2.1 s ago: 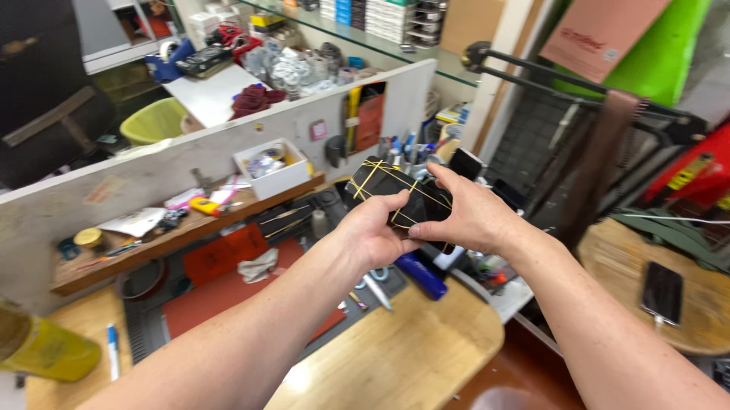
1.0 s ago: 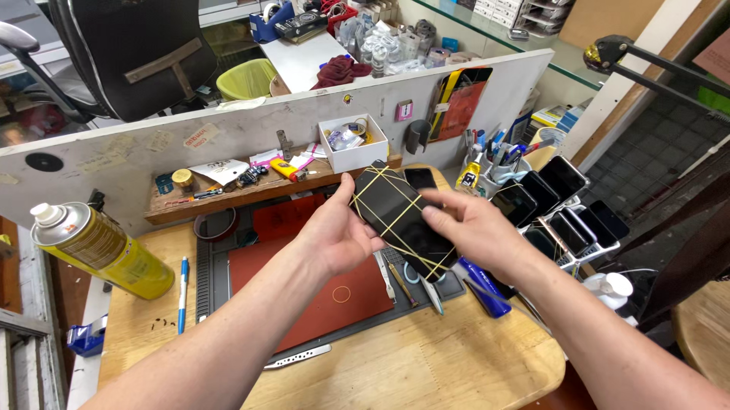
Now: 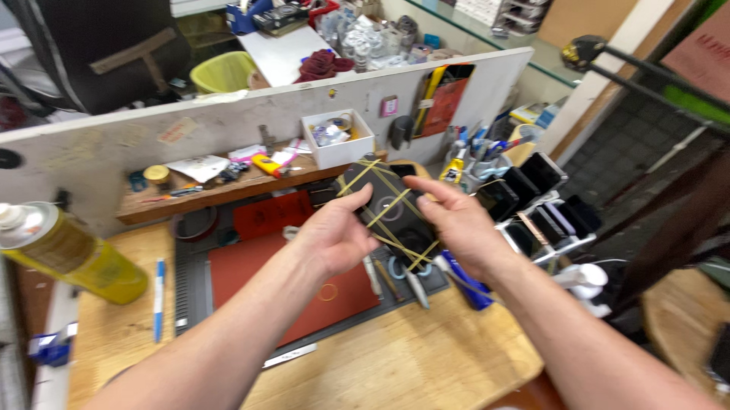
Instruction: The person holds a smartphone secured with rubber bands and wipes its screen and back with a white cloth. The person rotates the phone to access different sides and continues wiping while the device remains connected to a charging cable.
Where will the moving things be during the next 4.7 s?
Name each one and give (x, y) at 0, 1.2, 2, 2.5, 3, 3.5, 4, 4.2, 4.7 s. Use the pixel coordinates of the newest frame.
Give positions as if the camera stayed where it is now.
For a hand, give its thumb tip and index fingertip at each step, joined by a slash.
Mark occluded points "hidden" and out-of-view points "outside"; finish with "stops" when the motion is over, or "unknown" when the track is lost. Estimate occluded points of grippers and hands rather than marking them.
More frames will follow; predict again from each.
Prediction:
smartphone wrapped in yellow rubber bands: (391, 213) (396, 213) (395, 205) (390, 210) (392, 209) (389, 197) (392, 199) (388, 199) (384, 203)
left hand: (366, 181)/(383, 178) (352, 179)/(364, 178) (341, 160)/(366, 164) (345, 165)/(356, 165) (357, 164)/(364, 168) (370, 167)/(370, 150) (363, 165)/(366, 143) (362, 183)/(383, 144) (338, 157)/(374, 152)
right hand: (418, 200)/(400, 182) (427, 205)/(408, 199) (421, 180)/(376, 213) (412, 185)/(375, 224) (415, 192)/(388, 221) (402, 204)/(393, 215) (385, 227)/(394, 182) (382, 249)/(396, 188) (385, 249)/(404, 184)

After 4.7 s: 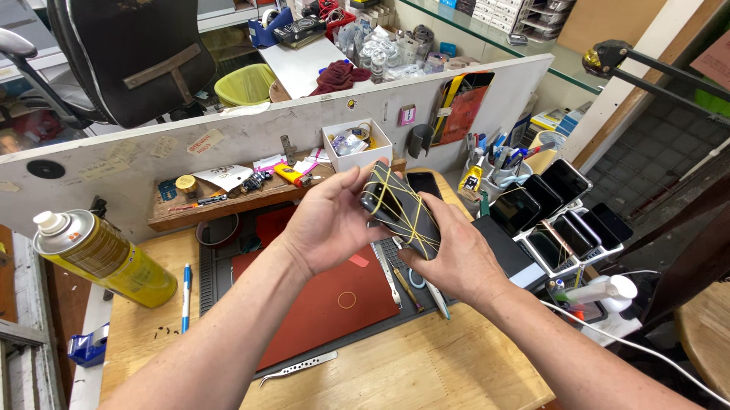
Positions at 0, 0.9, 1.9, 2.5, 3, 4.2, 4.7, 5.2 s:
smartphone wrapped in yellow rubber bands: (401, 211) (414, 212) (412, 216) (416, 230) (413, 237) (417, 243) stops
left hand: (356, 167)/(391, 161) (386, 170)/(398, 160) (368, 175)/(382, 167) (370, 180)/(380, 183) (364, 187)/(374, 193) (371, 192)/(378, 200) stops
right hand: (403, 257)/(421, 192) (411, 256)/(413, 211) (419, 259)/(413, 254) (418, 244)/(404, 251) (433, 201)/(398, 244) (424, 208)/(397, 254) stops

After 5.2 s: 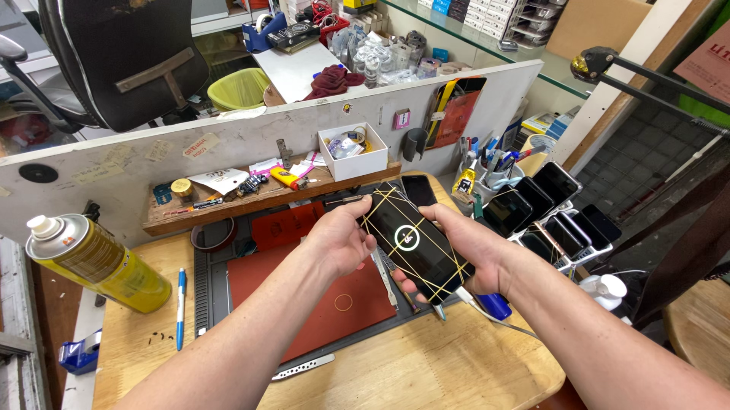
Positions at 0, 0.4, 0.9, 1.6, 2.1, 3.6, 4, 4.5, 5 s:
smartphone wrapped in yellow rubber bands: (414, 244) (413, 242) (412, 241) (411, 239) (409, 233) (395, 242) (404, 238) (397, 237) (389, 239)
left hand: (367, 195)/(374, 202) (367, 194)/(374, 198) (367, 193)/(374, 198) (364, 192)/(373, 197) (359, 189)/(368, 193) (340, 198)/(350, 205) (350, 191)/(361, 196) (346, 189)/(359, 196) (334, 194)/(344, 198)
right hand: (420, 210)/(394, 254) (419, 208)/(391, 250) (417, 207)/(390, 251) (421, 201)/(385, 247) (430, 201)/(393, 238) (414, 207)/(383, 253) (421, 204)/(388, 241) (408, 201)/(380, 243) (400, 200)/(375, 246)

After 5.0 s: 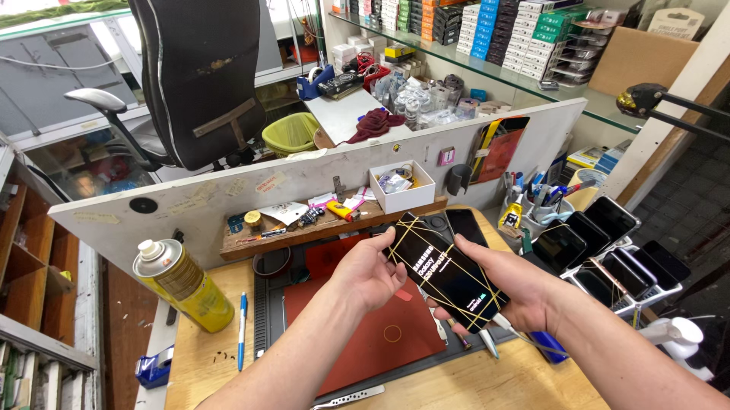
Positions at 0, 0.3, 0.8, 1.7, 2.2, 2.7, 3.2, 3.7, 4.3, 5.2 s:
smartphone wrapped in yellow rubber bands: (445, 272) (444, 265) (451, 266) (459, 271) (459, 271) (459, 270) (460, 273) (463, 274) (460, 274) (447, 259)
left hand: (389, 228)/(398, 232) (396, 220)/(409, 223) (397, 224)/(407, 228) (404, 225)/(418, 232) (410, 222)/(417, 232) (412, 221)/(421, 227) (414, 220)/(422, 228) (419, 219)/(426, 228) (424, 213)/(427, 233) (428, 239)/(435, 232)
right hand: (457, 235)/(433, 279) (463, 239)/(428, 275) (471, 240)/(437, 275) (476, 245)/(442, 276) (476, 243)/(441, 278) (476, 237)/(445, 271) (474, 243)/(447, 274) (463, 236)/(443, 278) (457, 244)/(447, 277) (468, 260)/(461, 251)

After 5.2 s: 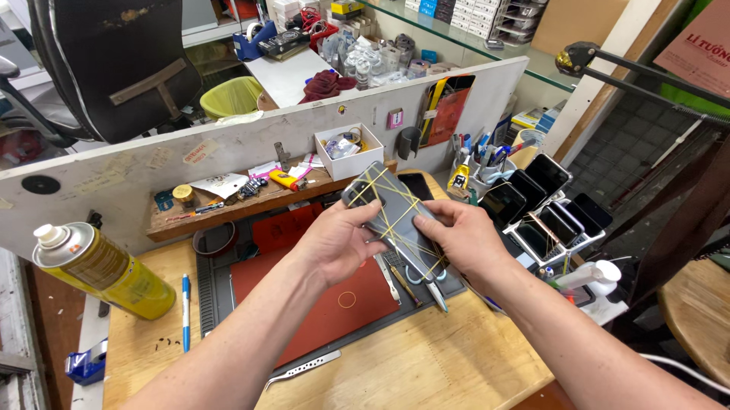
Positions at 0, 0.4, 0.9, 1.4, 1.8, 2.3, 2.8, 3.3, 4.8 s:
smartphone wrapped in yellow rubber bands: (397, 220) (402, 224) (411, 245) (406, 238) (405, 241) (409, 242) (416, 234) (412, 239) (394, 242)
white cloth: hidden hidden (309, 244) (329, 233) (360, 204) (358, 202) (380, 210) (378, 216) (358, 226)
left hand: (377, 201)/(384, 193) (385, 209)/(389, 199) (367, 220)/(382, 223) (332, 234)/(327, 238) (364, 200)/(371, 202) (365, 194)/(365, 199) (379, 207)/(376, 203) (378, 211)/(370, 203) (353, 215)/(342, 218)
right hand: (418, 219)/(412, 212) (422, 224)/(416, 222) (410, 239)/(407, 237) (414, 230)/(409, 233) (408, 230)/(404, 233) (407, 234)/(408, 237) (418, 223)/(418, 227) (409, 229)/(409, 231) (386, 231)/(390, 239)

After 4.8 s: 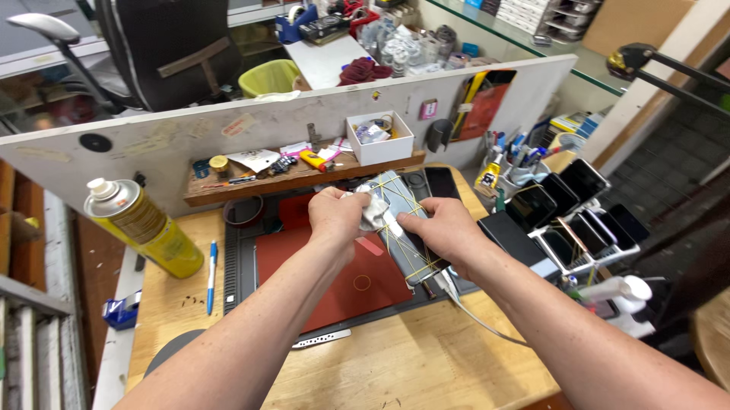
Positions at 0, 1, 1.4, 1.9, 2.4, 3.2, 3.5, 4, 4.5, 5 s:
smartphone wrapped in yellow rubber bands: (405, 228) (409, 206) (413, 208) (415, 204) (420, 210) (424, 208) (422, 208) (424, 206) (427, 202) (426, 200)
white cloth: (371, 208) (373, 194) (381, 196) (382, 187) (383, 180) (390, 175) (391, 181) (384, 176) (391, 171) (400, 173)
left hand: (368, 198)/(356, 200) (374, 180)/(362, 180) (383, 189)/(371, 176) (383, 179)/(374, 170) (383, 180)/(375, 181) (390, 174)/(383, 174) (398, 170)/(389, 159) (386, 169)/(381, 170) (391, 166)/(384, 163) (403, 161)/(394, 150)
right hand: (397, 216)/(401, 224) (404, 197)/(404, 204) (408, 195)/(409, 201) (412, 192)/(411, 201) (416, 195)/(416, 202) (422, 196)/(425, 201) (421, 196)/(419, 201) (420, 192)/(418, 197) (424, 191)/(422, 196) (424, 189)/(421, 188)

